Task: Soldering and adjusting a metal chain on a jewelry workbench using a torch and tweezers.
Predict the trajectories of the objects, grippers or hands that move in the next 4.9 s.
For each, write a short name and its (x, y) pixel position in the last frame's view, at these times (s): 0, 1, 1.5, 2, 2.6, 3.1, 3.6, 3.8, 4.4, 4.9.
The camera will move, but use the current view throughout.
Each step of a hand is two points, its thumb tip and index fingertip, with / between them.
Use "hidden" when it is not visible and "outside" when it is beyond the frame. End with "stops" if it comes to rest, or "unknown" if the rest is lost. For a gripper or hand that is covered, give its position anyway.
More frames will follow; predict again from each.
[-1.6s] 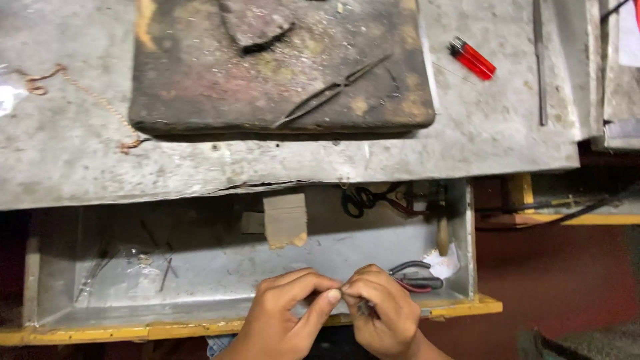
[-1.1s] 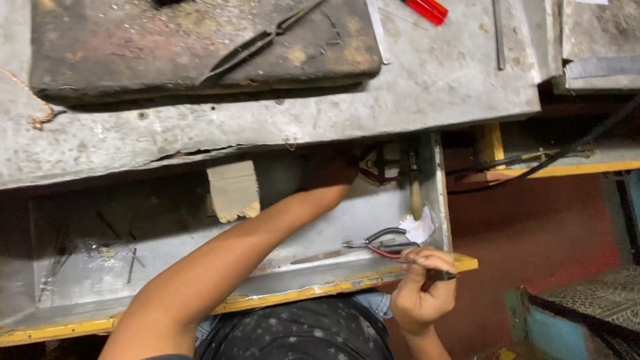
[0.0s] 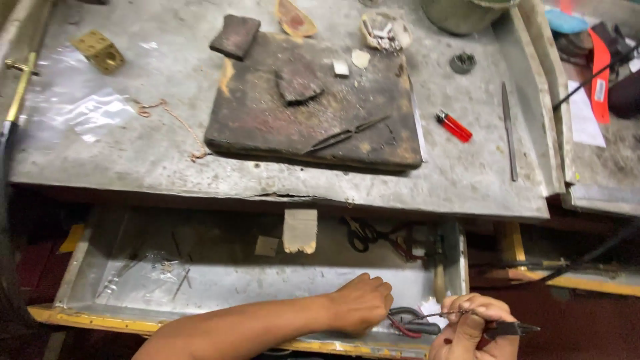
pliers with dark red handles: (503, 329) (360, 259) (361, 254) (364, 255) (361, 258) (358, 251) (357, 254) (359, 253) (355, 236) (334, 250)
pliers with black and red handles: (402, 321) (289, 257) (287, 235) (286, 243) (294, 243) (294, 242) (296, 242) (298, 244) (276, 236) (273, 235)
short thin metal wire: (443, 314) (319, 261) (319, 252) (321, 256) (321, 255) (321, 257) (321, 256) (321, 257) (311, 236) (308, 233)
left hand: (376, 310)/(374, 307) (286, 284)/(289, 250) (276, 283)/(305, 246) (281, 268)/(307, 246) (281, 267)/(308, 248) (277, 264)/(307, 247) (278, 268)/(308, 249) (281, 269)/(311, 248) (275, 254)/(303, 229) (277, 251)/(296, 228)
right hand: (477, 311)/(476, 317) (331, 256)/(333, 261) (332, 250)/(334, 254) (334, 255)/(337, 260) (332, 257)/(334, 258) (331, 253)/(333, 260) (329, 253)/(332, 259) (331, 254)/(334, 262) (345, 239)/(340, 223) (351, 247)/(334, 231)

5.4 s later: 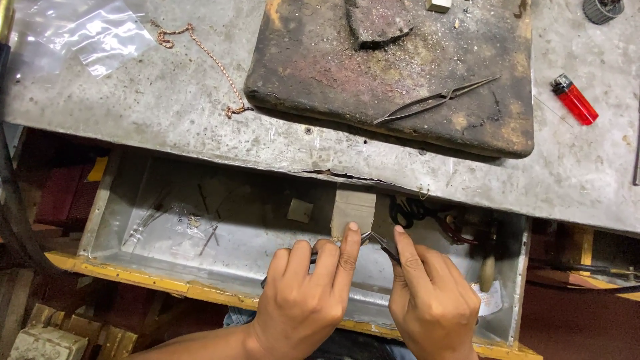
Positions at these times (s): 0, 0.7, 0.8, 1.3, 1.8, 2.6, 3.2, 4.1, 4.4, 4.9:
pliers with dark red handles: (391, 252) (388, 254) (388, 253) (389, 253) (390, 253) (392, 237) (387, 235) (382, 237) (382, 237) (395, 234)
pliers with black and red handles: (338, 247) (338, 251) (339, 251) (337, 250) (336, 249) (347, 238) (345, 236) (347, 239) (347, 239) (338, 241)
short thin metal wire: (370, 233) (371, 234) (371, 234) (370, 233) (370, 234) (366, 239) (362, 239) (361, 240) (361, 240) (354, 237)
left hand: (336, 246)/(355, 223) (337, 248)/(354, 223) (337, 248)/(356, 223) (332, 246)/(356, 223) (335, 246)/(356, 222) (329, 243)/(362, 225) (329, 242)/(363, 231) (323, 237)/(362, 230) (322, 236)/(362, 230) (327, 239)/(358, 224)
right hand: (415, 255)/(397, 229) (407, 259)/(398, 234) (406, 263)/(397, 235) (409, 259)/(394, 236) (412, 260)/(396, 231) (413, 214)/(390, 212) (409, 212)/(381, 210) (406, 219)/(378, 214) (407, 217)/(379, 214) (407, 216)/(388, 211)

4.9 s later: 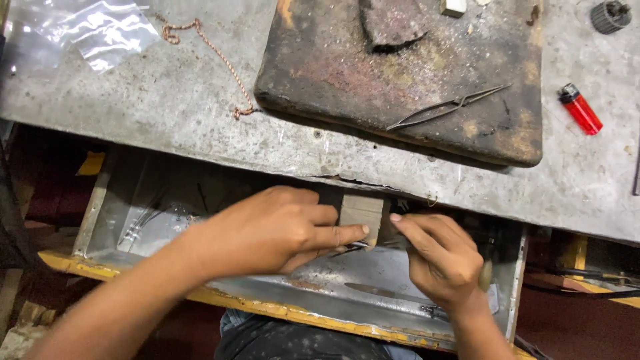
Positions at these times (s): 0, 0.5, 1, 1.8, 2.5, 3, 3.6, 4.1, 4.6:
pliers with dark red handles: (402, 243) (439, 272) (437, 292) (426, 310) (388, 309) (381, 307) (379, 303) (383, 311) (390, 321)
pliers with black and red handles: (345, 249) (354, 273) (356, 287) (269, 281) (261, 285) (259, 283) (254, 286) (261, 286) (269, 283)
short thin metal wire: (362, 246) (393, 266) (395, 275) (369, 292) (367, 312) (365, 309) (364, 298) (369, 313) (369, 332)
left hand: (334, 247)/(366, 233) (370, 265)/(384, 249) (378, 308)/(384, 273) (376, 318)/(376, 274) (360, 329)/(361, 315) (359, 322)/(359, 312) (355, 329)/(353, 312) (359, 333)/(363, 317) (358, 340)/(365, 329)
right hand: (414, 225)/(395, 220) (397, 271)/(399, 265) (406, 279)/(406, 275) (389, 300)/(383, 296) (376, 302)/(369, 276) (365, 294)/(364, 273) (369, 293)/(363, 274) (363, 311)/(357, 292) (369, 319)/(361, 312)

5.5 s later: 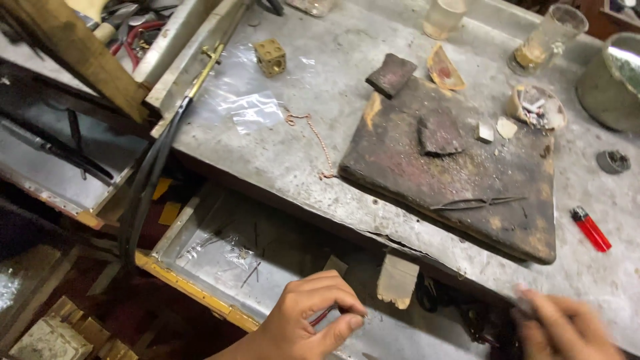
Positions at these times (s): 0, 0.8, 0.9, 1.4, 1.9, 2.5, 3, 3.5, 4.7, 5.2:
pliers with dark red handles: (524, 308) (569, 298) stops
pliers with black and red handles: (322, 316) (303, 317) (305, 317) (290, 326) hidden hidden hidden hidden hidden hidden
thin copper-colored chain: (318, 139) (317, 135) (317, 135) (474, 207) (540, 340) (512, 302) (512, 304) (511, 302) (501, 295) (505, 298)
left hand: (361, 314)/(365, 315) (303, 296)/(306, 299) (304, 296)/(307, 298) (297, 268)/(303, 272) (537, 304)/(526, 294) (543, 305)/(535, 293) (532, 303)/(523, 291) (536, 296)/(529, 288) (529, 287)/(526, 281) (523, 296)/(524, 289)
right hand: (526, 325)/(513, 291) (337, 168)/(339, 173) (336, 163)/(338, 163) (555, 222)/(555, 200) outside (542, 310)/(542, 304) (544, 309)/(553, 311) (532, 305)/(545, 303) (530, 298)/(520, 294) (537, 299)/(529, 298)

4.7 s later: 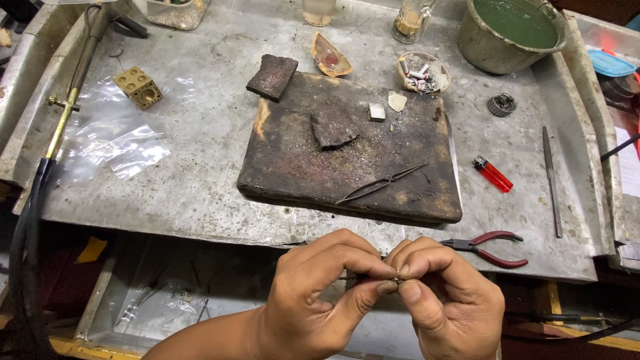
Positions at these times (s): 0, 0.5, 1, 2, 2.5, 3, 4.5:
thin copper-colored chain: (396, 280) (399, 283) (399, 287) (396, 281) (393, 279) (391, 274) (381, 288)
left hand: (387, 282)/(391, 273) (391, 288)/(390, 281) (393, 296)/(387, 294) (388, 292)/(384, 286) (390, 284)/(379, 290) (388, 278)/(379, 282) (375, 286)/(371, 292)
right hand: (408, 282)/(406, 277) (411, 283)/(409, 281) (409, 288)/(406, 284) (403, 287)/(403, 281) (399, 277)/(399, 277) (401, 273)/(400, 273) (388, 287)/(388, 285)

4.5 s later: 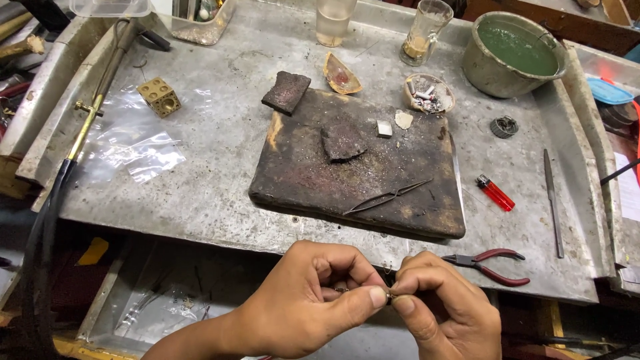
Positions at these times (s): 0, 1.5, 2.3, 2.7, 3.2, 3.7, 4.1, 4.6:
pliers with black and red handles: hidden hidden hidden hidden hidden hidden (508, 332) (432, 318)
thin copper-colored chain: (390, 297) (396, 310) (386, 287) (382, 282) (392, 287) (403, 291) (411, 295) (418, 283)
left hand: (384, 294)/(380, 300) (388, 309)/(377, 319) (378, 296)/(371, 307) (371, 287)/(368, 301) (363, 286)/(360, 289) (343, 257)/(355, 244) (402, 307)/(398, 305) (406, 296)/(405, 293)
right hand: (397, 296)/(397, 295) (458, 299)/(461, 305) outside outside unknown

